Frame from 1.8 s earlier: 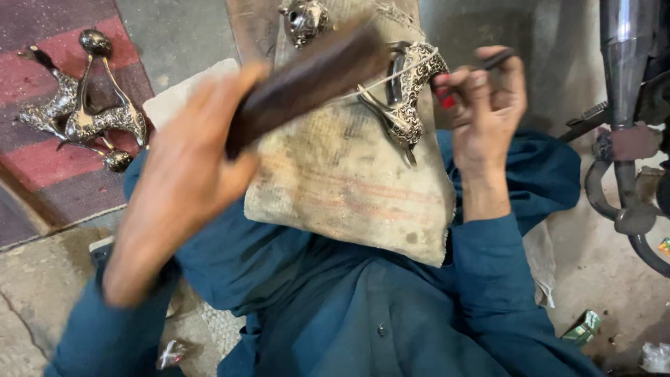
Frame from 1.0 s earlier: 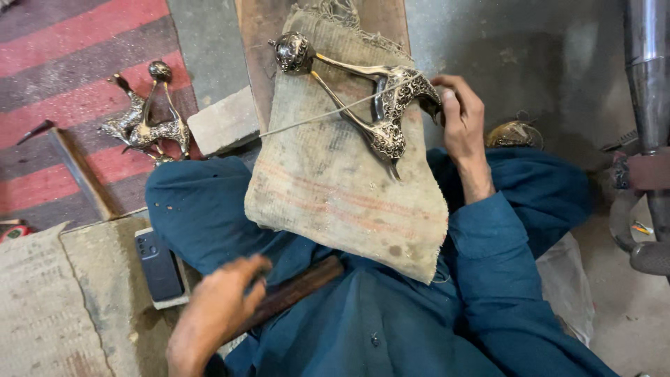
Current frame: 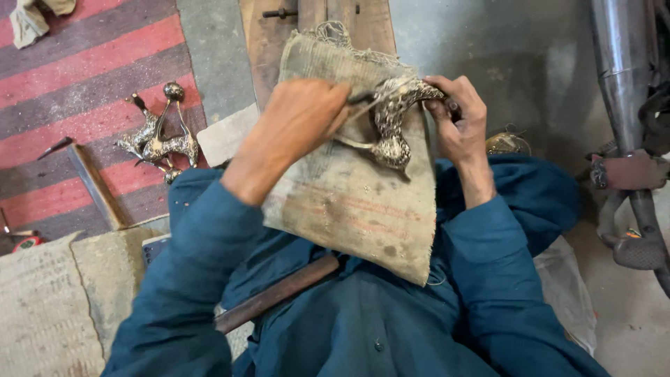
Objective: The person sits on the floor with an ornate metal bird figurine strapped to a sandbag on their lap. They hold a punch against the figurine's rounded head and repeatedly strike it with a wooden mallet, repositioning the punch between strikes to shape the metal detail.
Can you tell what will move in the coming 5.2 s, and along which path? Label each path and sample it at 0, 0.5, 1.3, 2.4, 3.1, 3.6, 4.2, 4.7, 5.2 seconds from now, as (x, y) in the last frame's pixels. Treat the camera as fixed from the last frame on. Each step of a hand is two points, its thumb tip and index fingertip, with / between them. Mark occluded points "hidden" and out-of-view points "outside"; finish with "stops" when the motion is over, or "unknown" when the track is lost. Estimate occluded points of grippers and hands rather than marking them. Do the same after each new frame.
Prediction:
dark wooden mallet bar: (277, 293) (277, 293) (277, 293) (277, 293) (277, 293) (277, 293) (277, 293) (277, 293) (289, 285)
small metal punch: hidden hidden (456, 45) (454, 175) (427, 220) (391, 197) (456, 84) (446, 70) (371, 68)
ornate engraved metal animal figurine: (385, 120) (360, 136) (340, 124) (330, 122) (345, 129) (354, 110) (335, 90) (338, 98) (338, 98)
thin white cord: (368, 107) (359, 114) (410, 49) (394, 184) (358, 211) (334, 211) (358, 115) (338, 131) (338, 131)
left hand: (348, 109)/(333, 102) (314, 131)/(291, 123) (287, 123)/(283, 106) (277, 141)/(272, 122) (295, 150)/(293, 139) (309, 128)/(302, 128) (294, 113)/(286, 105) (227, 168)/(225, 172) (285, 302)/(280, 267)
right hand: (423, 95)/(426, 74) (395, 52)/(396, 84) (430, 46)/(424, 63) (421, 182)/(426, 180) (400, 236)/(395, 220) (365, 211)/(348, 196) (420, 91)/(417, 84) (437, 77)/(433, 68) (365, 77)/(363, 61)

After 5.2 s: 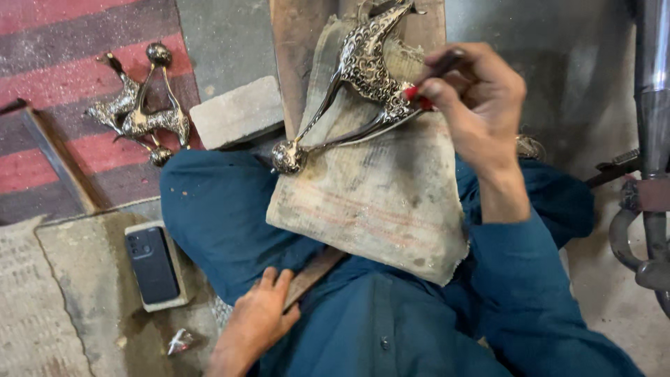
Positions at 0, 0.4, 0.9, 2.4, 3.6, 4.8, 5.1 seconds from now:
dark wooden mallet bar: (296, 288) (287, 282) (323, 183) (295, 164) (266, 167) (270, 330) (270, 330)
small metal punch: (438, 69) (395, 84) (402, 77) hidden (412, 68) hidden hidden
ornate engraved metal animal figurine: (375, 86) (375, 86) (375, 86) (375, 86) (375, 86) outside outside
frayed beige cloth sandbag: (372, 168) (372, 168) (372, 168) (372, 168) (372, 168) (380, 172) (385, 174)
thin white cord: (382, 131) (382, 131) (382, 131) (382, 131) (382, 131) (390, 119) (415, 142)
left hand: (295, 308)/(288, 270) (287, 319)/(268, 264) (305, 204)/(278, 174) (272, 145)/(292, 111) (252, 143)/(269, 95) (377, 156)/(382, 118) (412, 126)/(416, 101)
right hand: (426, 78)/(431, 59) (390, 89)/(393, 73) (396, 81)/(398, 71) (398, 80)/(397, 75) (407, 63)/(406, 58) outside outside

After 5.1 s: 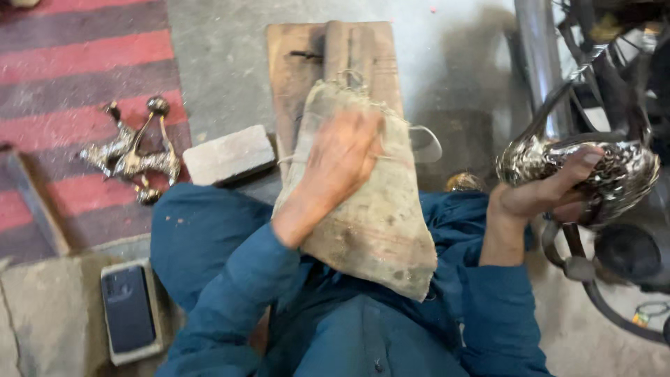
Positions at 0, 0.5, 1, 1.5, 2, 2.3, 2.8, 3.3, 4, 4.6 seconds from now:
ornate engraved metal animal figurine: (576, 159) (418, 221) (418, 238) (420, 250) (401, 222) (387, 207) (315, 195) (322, 200) (351, 166) (352, 162)
frayed beige cloth sandbag: (361, 194) (358, 189) (342, 191) (354, 160) (345, 171) (339, 149) (341, 142) stops
thin white cord: (385, 158) (399, 129) (439, 154) (439, 154) (439, 154) (439, 154) (439, 154) (352, 107) (415, 160) (347, 155)
left hand: (381, 153)/(382, 136) (373, 139)/(387, 120) (366, 123)/(366, 80) outside (394, 24)/(379, 9) outside (323, 137)/(305, 92) (314, 134)/(303, 89) (335, 110)/(308, 66) (280, 181)/(276, 188)
right hand: (581, 144)/(595, 123) (412, 223)/(413, 218) (408, 234)/(409, 231) (410, 237)/(411, 233) (385, 207)/(385, 207) (373, 201)/(376, 200) (327, 219)/(331, 184) (376, 105)/(371, 80) (408, 158)/(405, 176) (392, 68)/(395, 72)

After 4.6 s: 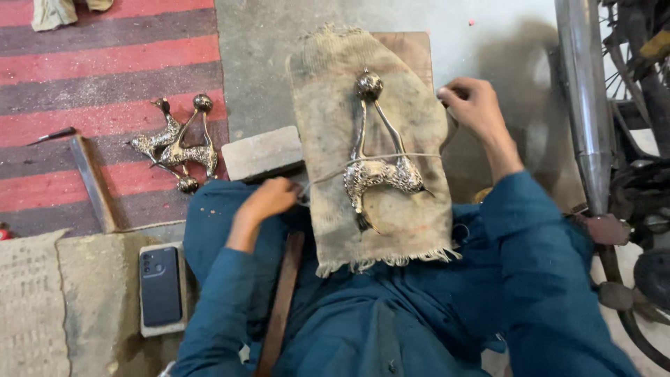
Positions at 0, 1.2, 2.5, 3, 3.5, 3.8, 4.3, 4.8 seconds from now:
dark wooden mallet bar: (281, 304) (281, 304) (270, 125) (279, 111) (280, 92) (273, 103) (296, 87) (297, 66)
small metal punch: hidden (476, 86) (362, 65) (362, 68) (359, 67) (371, 56) (370, 60) (368, 65)
left hand: (309, 181)/(305, 187) (281, 183)/(278, 175) (296, 162)/(258, 110) (288, 134)/(277, 85) (283, 126)/(273, 70) (298, 144)/(263, 96) (290, 121)/(283, 65) (279, 105)/(283, 52)
right hand: (429, 76)/(431, 81) (467, 82)/(467, 76) (360, 74)/(358, 63) (360, 78)/(357, 62) (359, 76)/(353, 62) (369, 66)/(363, 56) (368, 75)/(364, 59) (366, 74)/(362, 58)

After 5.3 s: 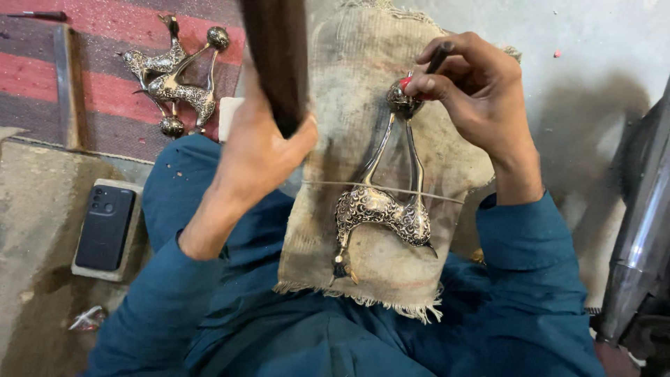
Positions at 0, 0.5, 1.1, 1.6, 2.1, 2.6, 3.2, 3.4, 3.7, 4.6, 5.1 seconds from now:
dark wooden mallet bar: (278, 63) (353, 52) (333, 45) (342, 44) (374, 54) (363, 40) (352, 27) (359, 22) (325, 38) (265, 165) (265, 165)
small metal punch: (431, 68) (423, 80) (419, 80) (436, 74) (432, 90) (425, 90) (429, 86) (431, 85) (433, 83) (517, 150) (514, 149)
ornate engraved metal animal figurine: (383, 205) (383, 205) (383, 205) (383, 205) (383, 205) (383, 205) (383, 205) (383, 205) (383, 205) (374, 198) (395, 192)
left hand: (299, 114)/(272, 37) (302, 94)/(333, 22) (287, 69)/(328, 4) (300, 93)/(323, 7) (304, 85)/(355, 5) (305, 23)/outside (300, 38)/outside (303, 37)/outside (266, 66)/outside (412, 249)/(421, 211) (399, 223)/(430, 210)
right hand: (423, 76)/(424, 61) (415, 87)/(419, 71) (415, 88)/(417, 72) (423, 82)/(428, 66) (418, 94)/(429, 75) (414, 90)/(417, 83) (412, 94)/(412, 93) (415, 95)/(412, 93) (425, 85)/(425, 77) (505, 152)/(514, 138) (502, 150)/(512, 132)

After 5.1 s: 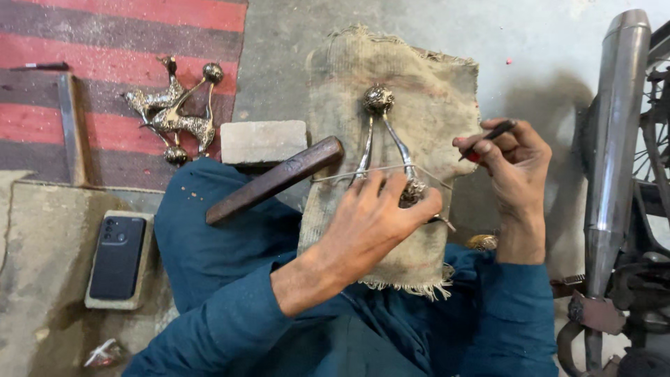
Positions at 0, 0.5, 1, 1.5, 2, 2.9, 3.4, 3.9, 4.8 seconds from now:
dark wooden mallet bar: (275, 180) (275, 180) (275, 180) (285, 152) (284, 94) (284, 94) (277, 89) (275, 86) (283, 66)
small metal punch: (488, 139) (482, 135) (412, 89) (369, 79) (367, 83) (364, 81) (364, 73) (362, 76) (379, 80)
ornate engraved metal animal figurine: (396, 186) (395, 191) (389, 200) stops
left hand: (405, 211)/(430, 195) (407, 237)/(418, 180) (354, 215)/(369, 163) (283, 191)/(272, 160) (284, 137)/(260, 79) (266, 121)/(275, 66) (269, 122)/(264, 56) (262, 116)/(270, 53) (284, 104)/(265, 35)
right hand: (479, 140)/(484, 125) (474, 135)/(479, 121) (404, 97)/(405, 83) (368, 91)/(366, 66) (365, 94)/(365, 73) (365, 87)/(357, 73) (363, 81)/(354, 62) (362, 84)/(355, 65) (374, 86)/(375, 68)

